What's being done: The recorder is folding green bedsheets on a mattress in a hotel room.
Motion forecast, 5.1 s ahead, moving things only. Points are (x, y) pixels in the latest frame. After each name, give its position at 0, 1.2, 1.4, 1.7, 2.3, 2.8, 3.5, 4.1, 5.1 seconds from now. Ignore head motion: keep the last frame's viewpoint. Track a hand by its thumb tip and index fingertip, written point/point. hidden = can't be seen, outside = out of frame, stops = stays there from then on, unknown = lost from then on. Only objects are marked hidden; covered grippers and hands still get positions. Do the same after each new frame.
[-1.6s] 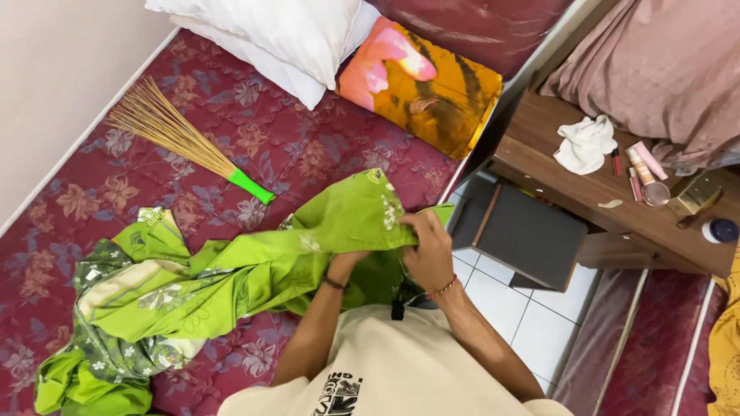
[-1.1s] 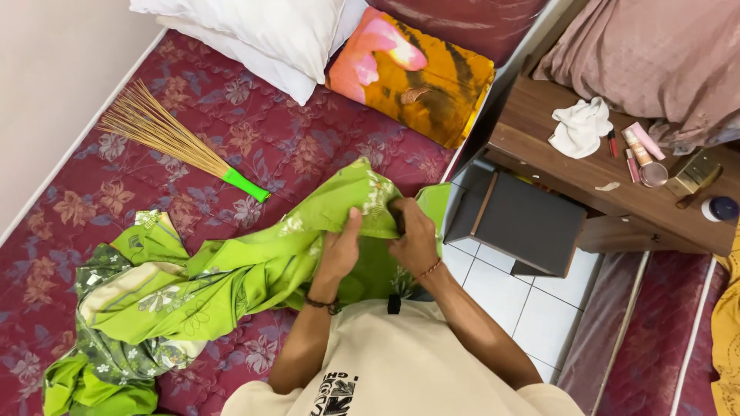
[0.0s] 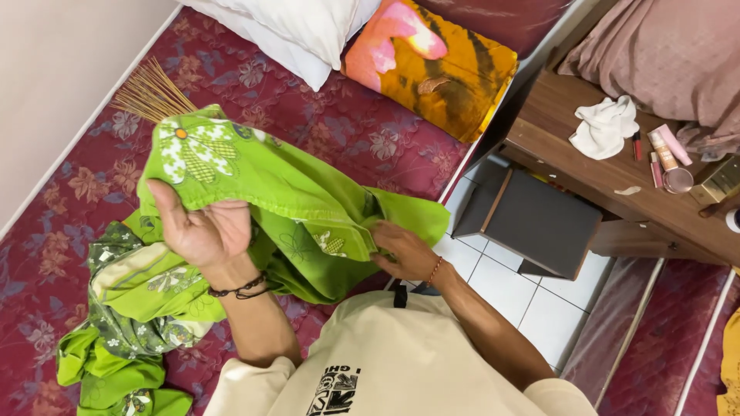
large green floral bedsheet: (237, 237) (247, 222) (248, 219) (259, 219) (306, 199) (320, 198) (294, 211) (305, 208) (305, 208)
left hand: (147, 185)/(174, 139) (28, 158)/(33, 102) (9, 172)/(12, 121) (14, 162)/(22, 113) (163, 67)/(186, 41) (250, 50)/(270, 35) (320, 142)/(329, 146) (316, 296)/(314, 290) (225, 410)/(210, 405)
right hand: (372, 258)/(375, 246) (465, 233)/(471, 201) (492, 217)/(498, 216) (539, 224)/(536, 231) (544, 158)/(535, 163) (526, 137)/(521, 141) (499, 174)/(504, 163) (416, 288)/(410, 278) (350, 404)/(343, 395)

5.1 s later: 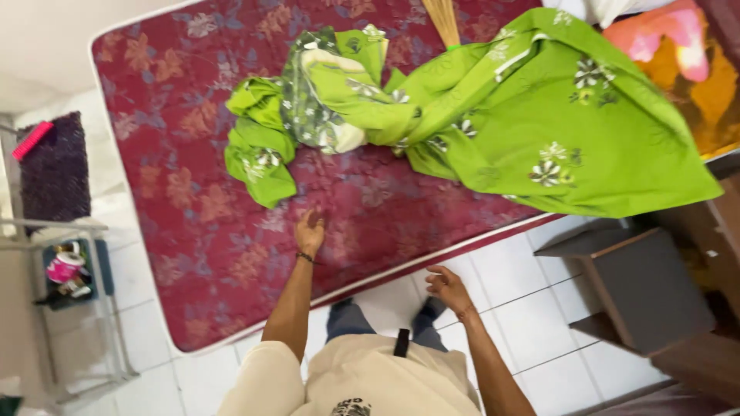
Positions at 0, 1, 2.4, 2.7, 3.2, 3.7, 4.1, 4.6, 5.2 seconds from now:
small green floral pillowcase: (261, 165) (286, 221) (128, 259) (111, 238) (93, 208) (129, 149) (175, 150) (169, 58) (207, 69)
small green floral pillowcase: (257, 102) (257, 102) (257, 102) (257, 102) (257, 102) (249, 136) (91, 134) (61, 59) (159, 63)
left hand: (322, 217)/(314, 205) (284, 272)/(287, 284) (56, 305)/(61, 285) (29, 276)/(38, 254) (6, 213)/(18, 197) (46, 156)/(59, 142) (114, 132)/(127, 137) (81, 50)/(93, 38) (136, 87)/(139, 61)
right hand: (432, 277)/(427, 269) (315, 283)/(318, 275) (80, 318)/(100, 290) (55, 295)/(67, 260) (168, 192)/(179, 175) (238, 155)/(240, 152) (62, 157)/(66, 160) (36, 109)/(46, 90) (230, 146)/(240, 135)

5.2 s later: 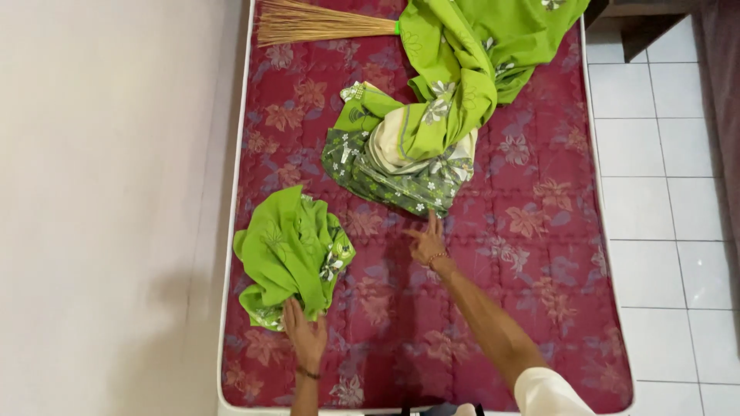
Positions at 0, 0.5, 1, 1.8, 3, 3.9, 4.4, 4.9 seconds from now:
large green floral bedsheet: (445, 104) (432, 94) (451, 117) (473, 215) (477, 271) (443, 270) (450, 264) (484, 289)
left hand: (322, 312)/(293, 296) (358, 312)/(338, 289) (407, 242)/(406, 216) (399, 329)/(402, 311) outside/(429, 411) (386, 404)/(416, 397) (345, 368)/(376, 348) (430, 400)/(428, 367)
right hand: (410, 243)/(402, 229) (414, 232)/(412, 244) (468, 306)/(453, 308) (481, 342)/(473, 325) (502, 336)/(499, 316) (464, 359)/(474, 325) (499, 356)/(504, 331) outside/(518, 392)

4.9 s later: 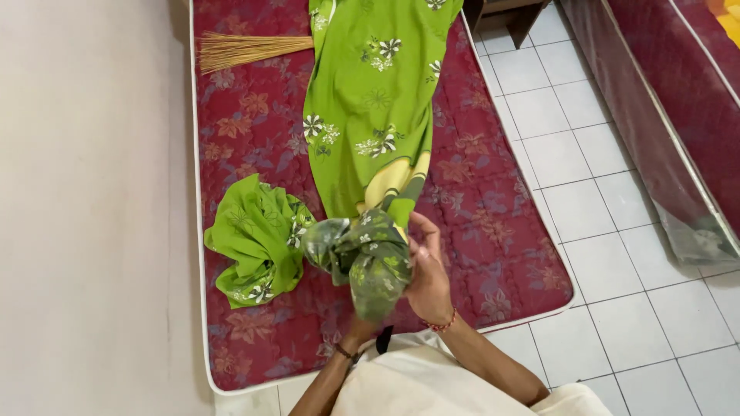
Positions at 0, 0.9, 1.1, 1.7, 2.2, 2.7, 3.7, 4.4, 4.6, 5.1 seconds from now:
large green floral bedsheet: (370, 144) (373, 138) (370, 148) (379, 173) (369, 182) (383, 177) (411, 180) (407, 186) (413, 184) (414, 184)
left hand: (389, 302)/(385, 281) (328, 244)/(328, 230) (323, 204)/(329, 198) (403, 266)/(396, 274) (362, 280)/(378, 278) (362, 277)/(367, 273) (311, 291)/(306, 296) (395, 313)/(392, 289) (398, 310)/(395, 293) (363, 320)/(378, 319)
right hand: (422, 248)/(412, 216) (396, 230)/(400, 220) (363, 309)/(381, 307) (381, 382)/(367, 379) (371, 392)/(361, 385) (392, 247)/(397, 224) (630, 218)/(636, 218) (396, 356)/(389, 343) (452, 291)/(451, 293) (505, 280)/(498, 269)

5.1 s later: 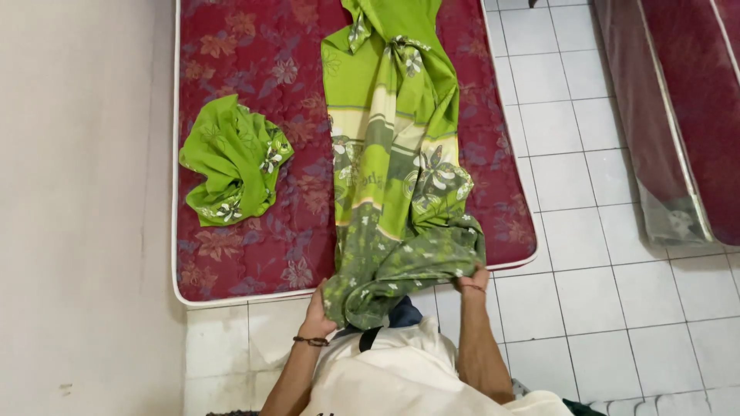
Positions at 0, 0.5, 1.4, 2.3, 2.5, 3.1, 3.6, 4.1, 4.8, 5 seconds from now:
large green floral bedsheet: (395, 150) (379, 151) (364, 169) (362, 180) (363, 180) (371, 181) (368, 188) (384, 190) (388, 172) (379, 157)
left hand: (326, 279)/(342, 280) (327, 271)/(321, 268) (305, 305)/(306, 271) (277, 317)/(281, 290) (278, 312)/(282, 293) (296, 339)/(303, 309) (315, 347)/(323, 334) (279, 304)/(299, 288) (253, 223)/(259, 209) (237, 197)/(244, 184)
right hand: (475, 256)/(470, 246) (397, 267)/(393, 257) (371, 261)/(366, 251) (312, 339)/(292, 316) (314, 340)/(305, 323) (326, 273)/(338, 255) (272, 342)/(265, 328) (431, 276)/(436, 278) (515, 250)/(510, 234) (501, 249)/(507, 242)

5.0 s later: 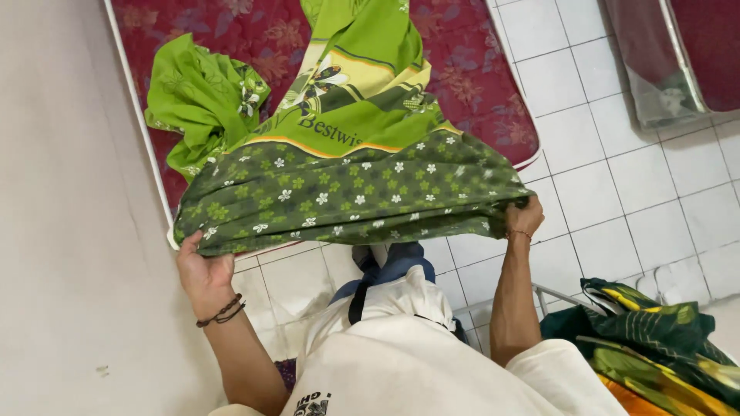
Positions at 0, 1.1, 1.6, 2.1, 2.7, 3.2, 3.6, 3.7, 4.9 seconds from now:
large green floral bedsheet: (353, 133) (408, 121) (413, 137) (407, 170) (408, 156) (379, 126) stops
left hand: (200, 231)/(202, 212) (234, 220)/(236, 213) (273, 286)/(278, 275) (297, 312)/(297, 298) (329, 334)/(322, 330) (326, 313)/(319, 304) (389, 248)/(388, 243) (414, 239)/(412, 232) (483, 19)/(480, 19)

